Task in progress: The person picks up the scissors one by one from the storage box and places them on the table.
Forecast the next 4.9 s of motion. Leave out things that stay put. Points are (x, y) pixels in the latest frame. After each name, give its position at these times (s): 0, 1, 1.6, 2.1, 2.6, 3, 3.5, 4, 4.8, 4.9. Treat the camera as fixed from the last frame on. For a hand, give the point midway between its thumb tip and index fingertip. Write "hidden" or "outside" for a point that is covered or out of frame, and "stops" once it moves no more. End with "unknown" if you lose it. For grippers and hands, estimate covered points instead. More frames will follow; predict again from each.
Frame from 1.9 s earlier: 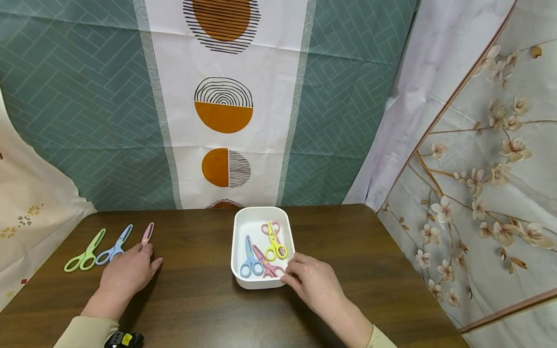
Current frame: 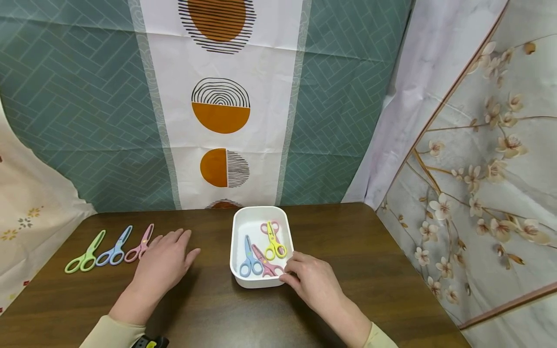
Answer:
blue scissors: (249, 258) (249, 258) (249, 258) (249, 258) (249, 258) (249, 242) (248, 242) (254, 238) stops
left hand: (190, 244) (234, 249) (253, 262) (255, 266) (254, 267) (253, 267) (253, 266) (256, 261) (253, 256) (253, 255)

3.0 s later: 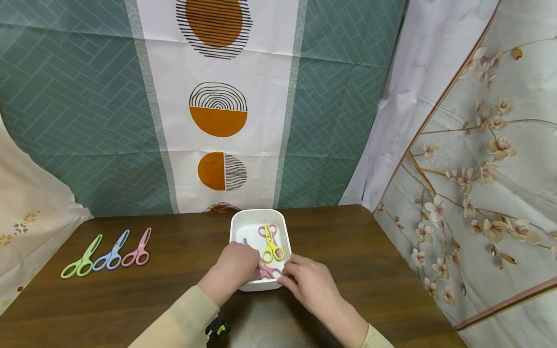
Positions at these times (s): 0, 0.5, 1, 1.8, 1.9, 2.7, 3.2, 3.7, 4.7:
blue scissors: (245, 243) (245, 243) (250, 240) (251, 240) (250, 241) (252, 238) (243, 233) (232, 232) (200, 234)
left hand: (251, 270) (251, 269) (253, 264) (251, 259) (251, 258) (252, 254) (244, 247) (236, 246) (205, 244)

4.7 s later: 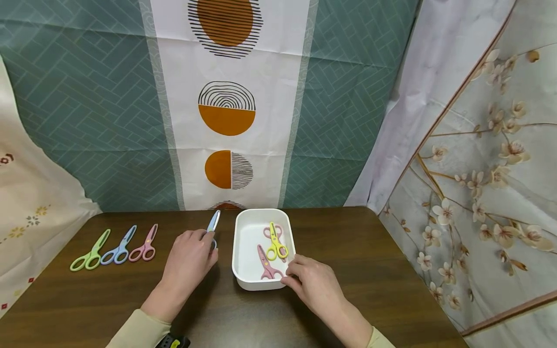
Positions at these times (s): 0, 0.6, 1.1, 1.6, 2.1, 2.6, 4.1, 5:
blue scissors: (211, 230) (199, 234) (190, 237) (186, 240) (185, 242) (183, 244) (172, 242) (172, 241)
left hand: (211, 242) (198, 245) (190, 249) (186, 252) (186, 258) (191, 266) (180, 258) (179, 259)

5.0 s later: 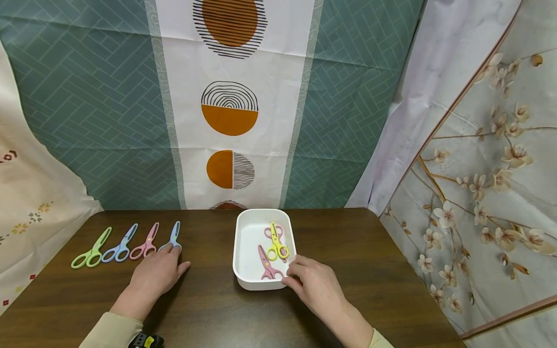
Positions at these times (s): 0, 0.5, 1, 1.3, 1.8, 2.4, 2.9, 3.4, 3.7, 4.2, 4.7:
left hand: (180, 258) (190, 251) (212, 248) (227, 251) (249, 256) (259, 258) (263, 257) (267, 263) (272, 268) (273, 273) (270, 277)

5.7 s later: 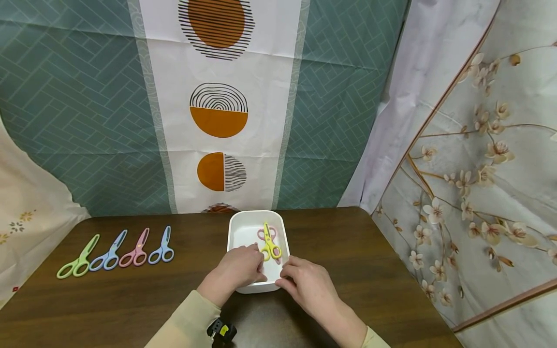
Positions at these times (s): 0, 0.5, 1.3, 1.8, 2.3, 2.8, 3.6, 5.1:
pink scissors: (258, 259) (256, 256) (255, 250) (256, 250) (256, 250) (256, 250) (255, 248) (235, 238)
left hand: (258, 278) (260, 272) (251, 270) (248, 269) (248, 269) (248, 267) (252, 261) (231, 257)

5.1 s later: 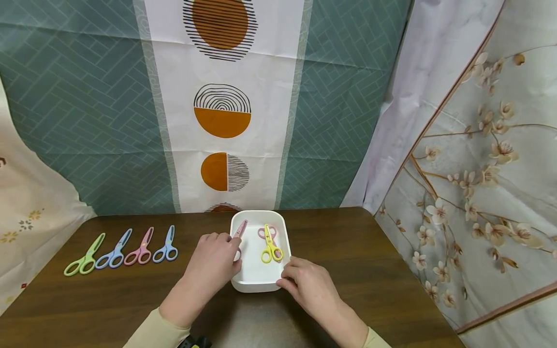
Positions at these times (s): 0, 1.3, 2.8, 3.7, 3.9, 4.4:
pink scissors: (238, 237) (206, 232) (199, 245) stops
left hand: (234, 256) (207, 244) (200, 256) (201, 263) stops

